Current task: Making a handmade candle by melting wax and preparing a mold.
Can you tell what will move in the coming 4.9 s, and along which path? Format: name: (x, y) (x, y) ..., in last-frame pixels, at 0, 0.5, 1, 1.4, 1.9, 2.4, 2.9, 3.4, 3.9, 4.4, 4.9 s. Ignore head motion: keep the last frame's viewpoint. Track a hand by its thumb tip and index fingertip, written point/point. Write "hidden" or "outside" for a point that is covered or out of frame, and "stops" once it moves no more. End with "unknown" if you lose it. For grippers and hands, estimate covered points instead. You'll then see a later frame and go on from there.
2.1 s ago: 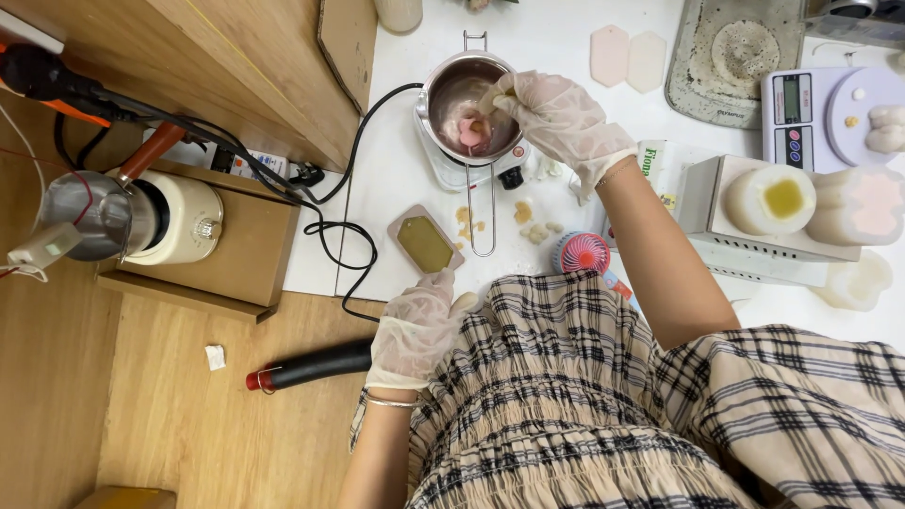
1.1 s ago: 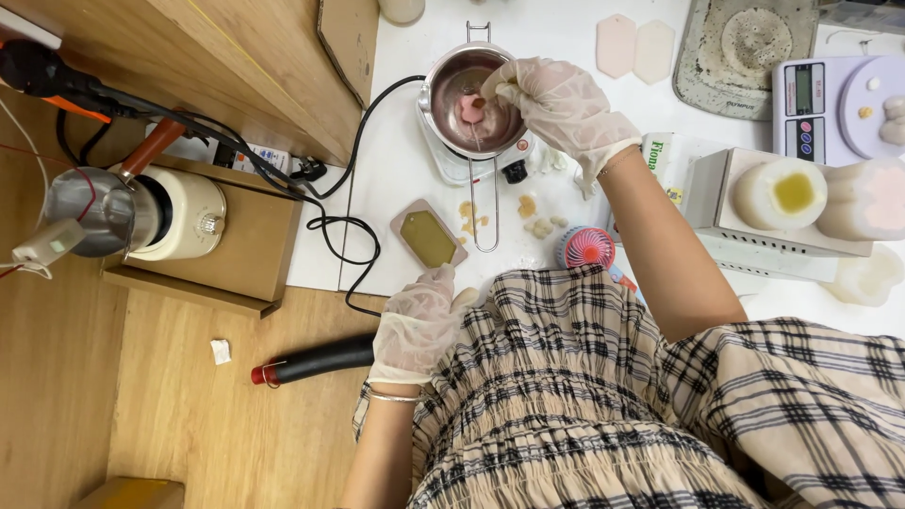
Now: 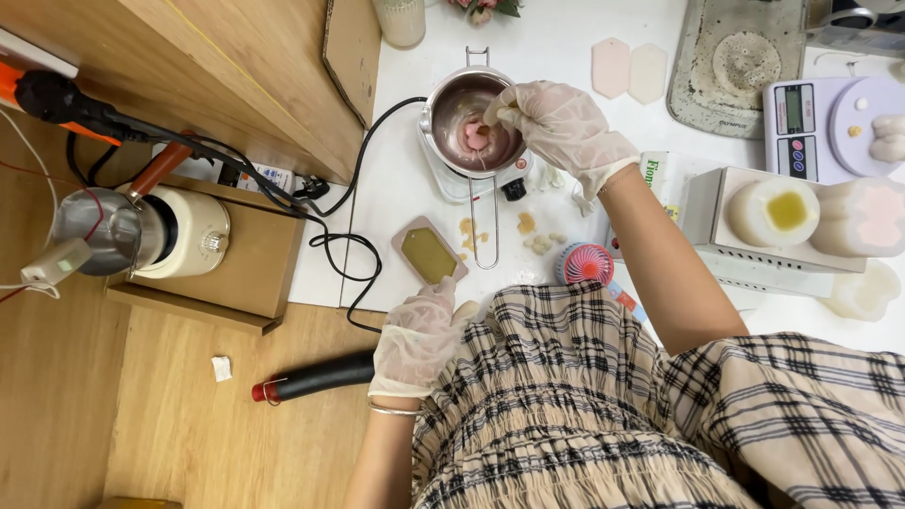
left hand: (473, 306)/(446, 284) (472, 306)/(446, 282) (475, 308)/(448, 284) (473, 310)/(446, 288) (471, 308)/(446, 289) (472, 310)/(448, 289) (472, 310)/(445, 287) (473, 310)/(446, 289) (475, 311)/(450, 285) (476, 314)/(450, 289) (484, 314)/(462, 273)
right hand: (500, 119)/(493, 125) (505, 121)/(497, 124) (503, 127)/(496, 126) (506, 128)/(496, 126) (518, 113)/(507, 109) (510, 118)/(501, 114) (513, 115)/(502, 115) (515, 109)/(503, 112) (507, 101)/(499, 108) (499, 109)/(490, 114) (498, 115)/(486, 118)

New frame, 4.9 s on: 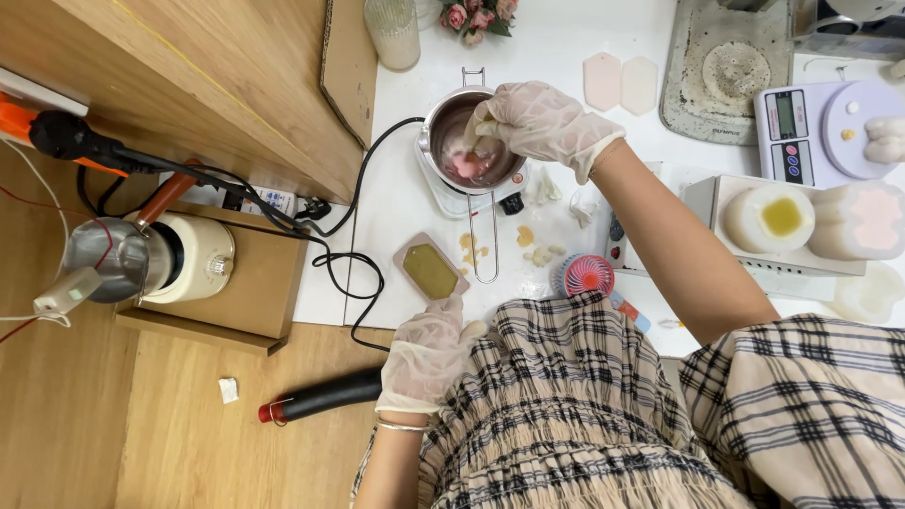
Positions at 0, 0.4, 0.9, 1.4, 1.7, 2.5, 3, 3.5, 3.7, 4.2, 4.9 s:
small gold spoon: (481, 134) (480, 136) (490, 134) (500, 135) (498, 132) (494, 130) (495, 125) (490, 132) (490, 132) (495, 130) (539, 113)
pink wax piece: (465, 164) (467, 156) (478, 158) (477, 149) (480, 154) (479, 151) (482, 150) (483, 153) (484, 153) (481, 154) (476, 156)
left hand: (484, 324)/(461, 285) (480, 325)/(455, 293) (475, 325)/(448, 300) (475, 324)/(446, 300) (474, 326)/(446, 300) (523, 203)/(489, 174) (532, 191)/(491, 158) (512, 188)/(491, 155) (503, 188)/(493, 170) (505, 181)/(493, 163) (454, 116)/(444, 109)
right hand: (489, 129)/(478, 133) (489, 132)/(480, 132) (493, 135)/(485, 138) (500, 142)/(495, 145) (499, 141)/(495, 140) (497, 122)/(491, 127) (496, 116)/(495, 127) (490, 116)/(493, 123) (489, 117)/(493, 123) (492, 116)/(491, 129) (556, 93)/(540, 103)

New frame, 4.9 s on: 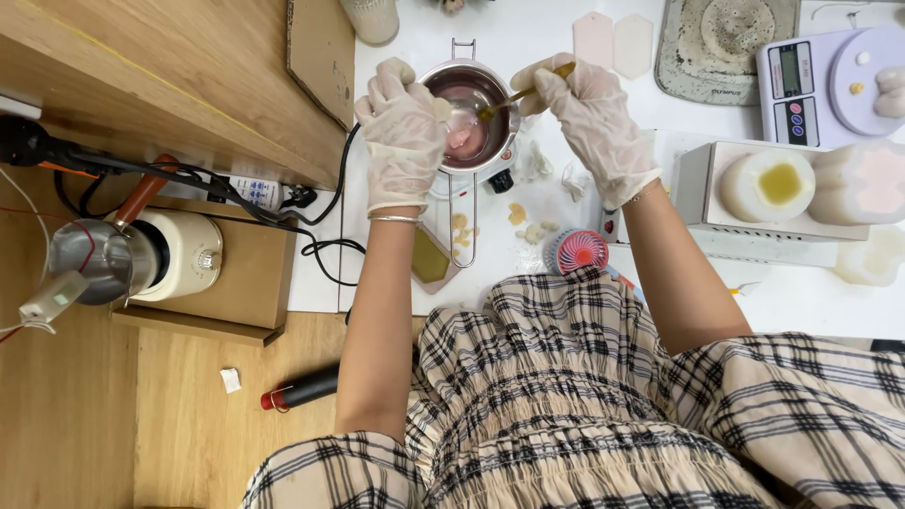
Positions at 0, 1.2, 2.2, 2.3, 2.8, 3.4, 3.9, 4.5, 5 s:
small gold spoon: (523, 93) (463, 131) (474, 146) (474, 145) (473, 151) (479, 156) (483, 148) (478, 159) (482, 157)
pink wax piece: (460, 139) (436, 124) (434, 144) (433, 147) (430, 144) (438, 140) stops
left hand: (433, 96)/(421, 88) (411, 107)/(396, 106) (408, 139)/(399, 127) (407, 139)/(398, 128) (417, 160)/(402, 159) (447, 197)/(437, 151) (449, 203)/(440, 166) (433, 172)/(444, 154) (439, 181)/(448, 168)
right hand: (541, 71)/(524, 81) (472, 144)/(455, 126) (483, 149)/(473, 134) (482, 150)/(473, 134) (483, 155)/(472, 138) (486, 158)/(475, 141) (489, 150)/(482, 138) (483, 156)/(475, 145) (479, 158)/(471, 150)

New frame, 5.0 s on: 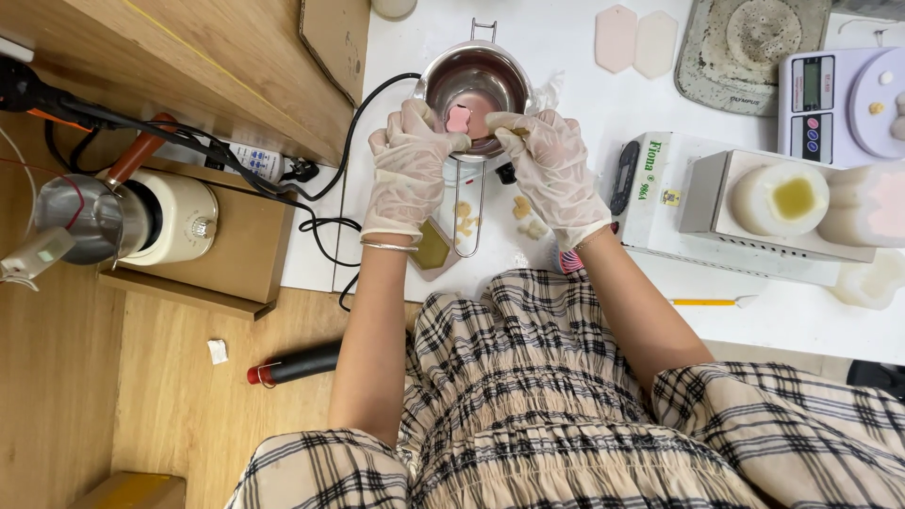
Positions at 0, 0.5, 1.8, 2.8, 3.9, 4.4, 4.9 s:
small gold spoon: (502, 133) (498, 133) (511, 121) (509, 129) (517, 114) (510, 111) (499, 105)
pink wax piece: (458, 119) (459, 126) (475, 138) hidden (474, 117) (471, 111) (466, 101)
left hand: (453, 155)/(464, 143) (454, 147)/(466, 142) (491, 237)/(421, 166) (508, 152)/(497, 130) (469, 105)/(456, 102) stops
right hand: (499, 133)/(491, 125) (499, 132)/(491, 118) (513, 125)/(507, 108) (512, 128)/(505, 113) (527, 112)/(521, 96) (515, 115)/(509, 100) (507, 109)/(502, 97)

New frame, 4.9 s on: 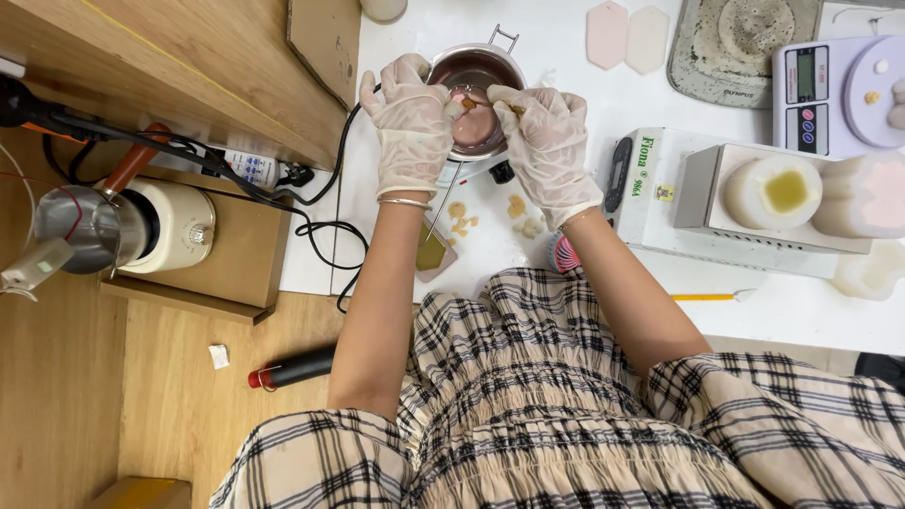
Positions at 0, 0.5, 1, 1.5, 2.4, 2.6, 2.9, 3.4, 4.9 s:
small gold spoon: (492, 106) (494, 108) (484, 101) (480, 92) (480, 96) (480, 95) (473, 95) (462, 89) (487, 100)
right hand: (501, 110)/(495, 98) (502, 108)/(498, 94) (490, 103)/(487, 92) (486, 90)/(484, 79) (487, 92)/(485, 82) (488, 90)/(484, 81) (478, 92)/(474, 85) (465, 87)/(461, 79) (491, 89)/(490, 89)

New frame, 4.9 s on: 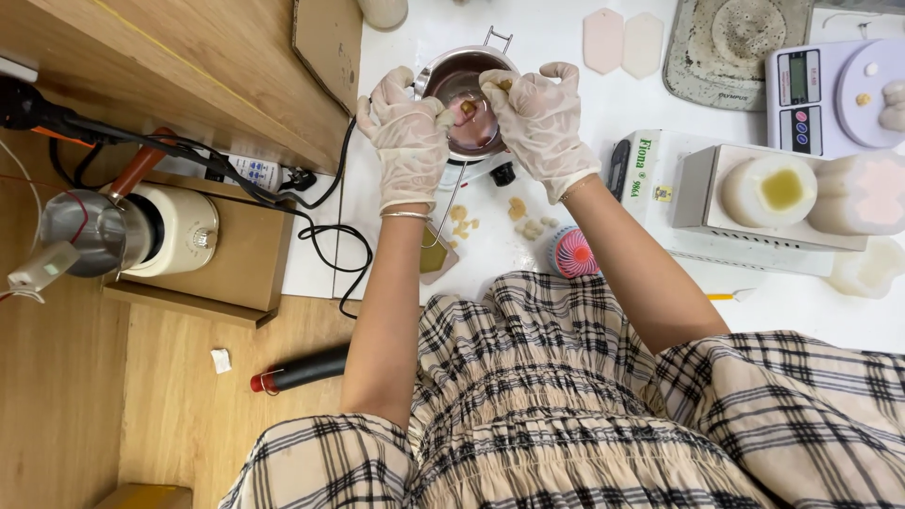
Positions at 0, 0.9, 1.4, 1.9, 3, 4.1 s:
pink wax piece: (461, 110) (468, 121) (465, 116) (466, 115) (455, 107) (474, 131)
right hand: (489, 87)/(487, 87) (497, 91)/(493, 88) (498, 91)/(493, 87) (498, 97)/(493, 91) (489, 105)/(483, 97) (498, 112)/(492, 97)

